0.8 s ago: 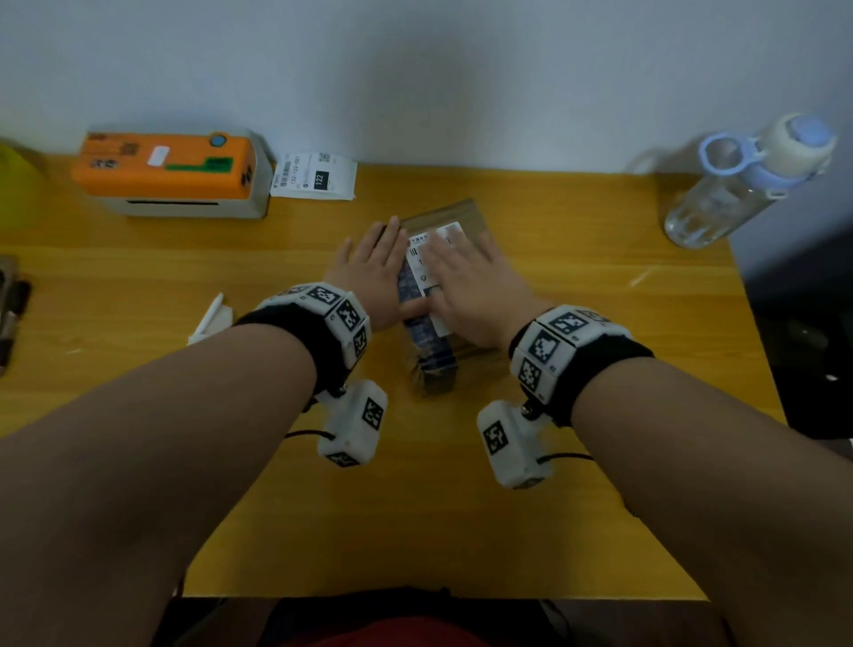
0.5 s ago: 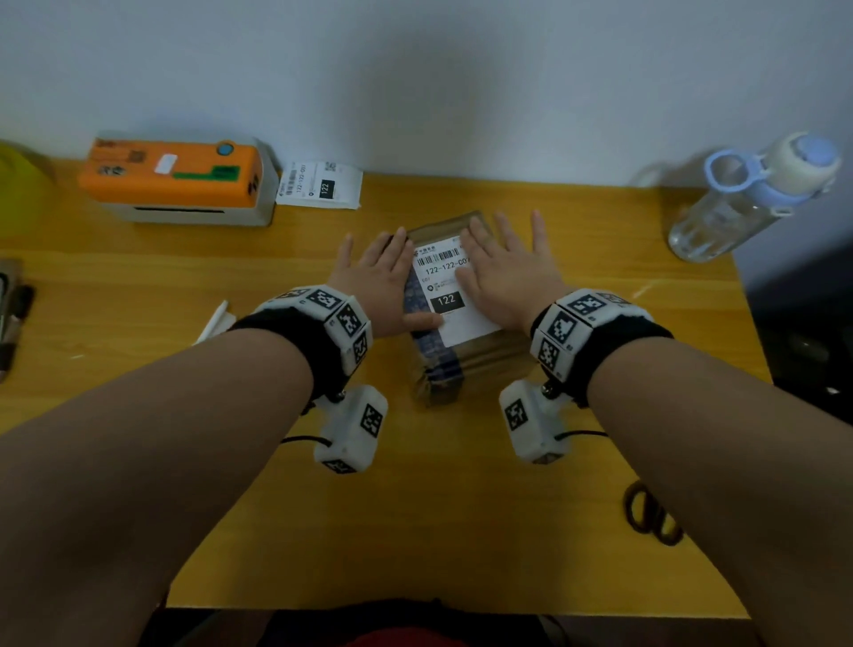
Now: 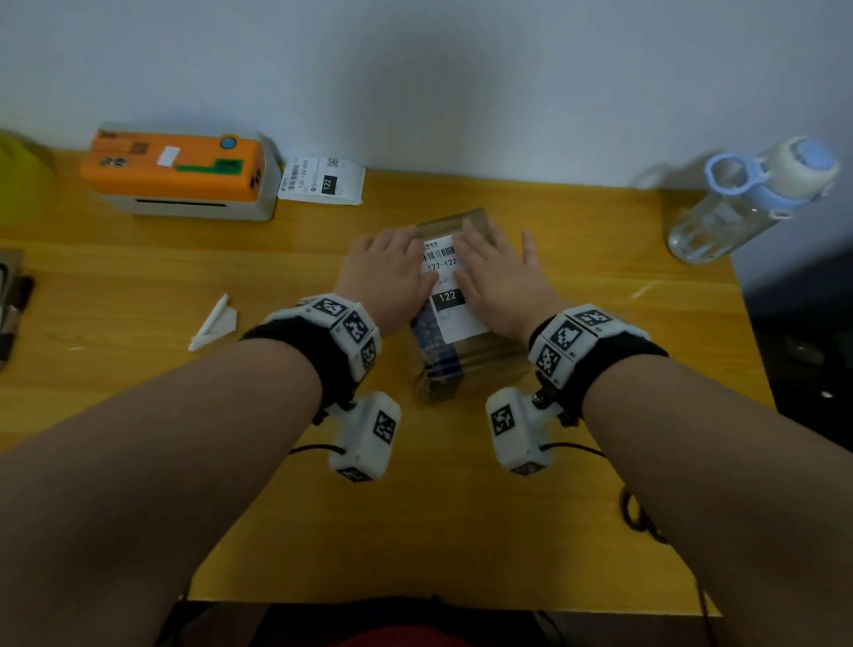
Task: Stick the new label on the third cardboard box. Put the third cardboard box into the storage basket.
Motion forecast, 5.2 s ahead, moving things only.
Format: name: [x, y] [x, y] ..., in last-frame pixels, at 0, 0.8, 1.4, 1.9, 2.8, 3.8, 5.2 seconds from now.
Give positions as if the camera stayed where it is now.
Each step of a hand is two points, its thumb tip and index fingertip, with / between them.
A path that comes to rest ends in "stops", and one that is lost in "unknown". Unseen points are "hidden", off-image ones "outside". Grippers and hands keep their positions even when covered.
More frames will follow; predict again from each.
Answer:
cardboard box with blue tape and white label: [453, 299] [453, 299] [453, 299] [453, 299] [426, 253] outside [132, 594]
left hand: [442, 270]/[426, 234] [471, 337]/[424, 251] [434, 297]/[422, 249] [460, 319]/[420, 238] [397, 263]/[354, 244] outside [105, 629]/[116, 630]
right hand: [458, 267]/[455, 231] [484, 322]/[479, 272] [500, 305]/[479, 262] [445, 265]/[438, 233] [446, 265]/[475, 257] outside [126, 581]/[127, 569]

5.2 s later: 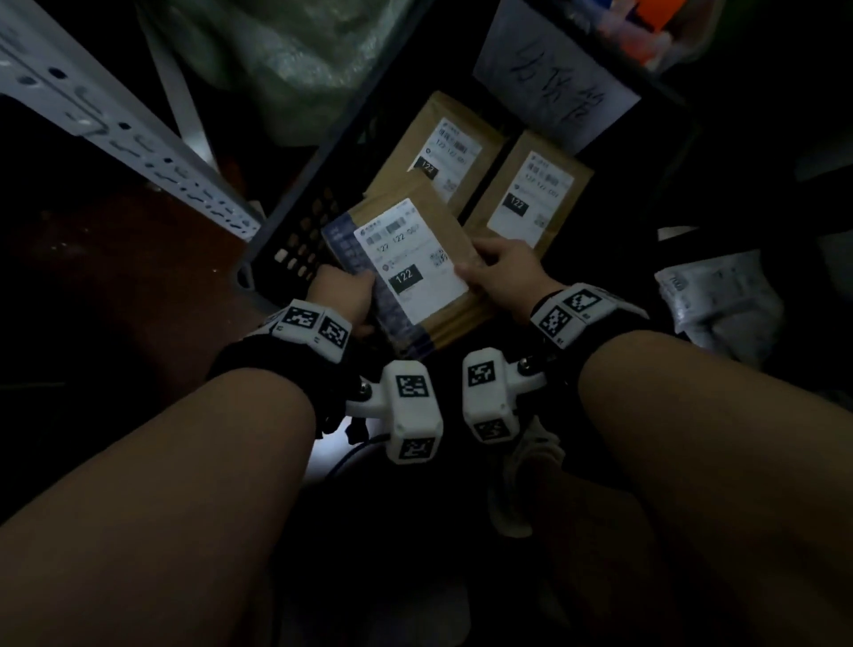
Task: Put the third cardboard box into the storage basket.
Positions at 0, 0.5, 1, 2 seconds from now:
cardboard box with blue tape and white label: [409, 267] [389, 274] [403, 272] [399, 280]
left hand: [373, 267]/[373, 284] [375, 265]/[389, 291] [366, 261]/[328, 237] [369, 232]/[345, 208]
right hand: [458, 259]/[458, 243] [455, 272]/[437, 253] [416, 294]/[446, 259] [442, 267]/[443, 278]

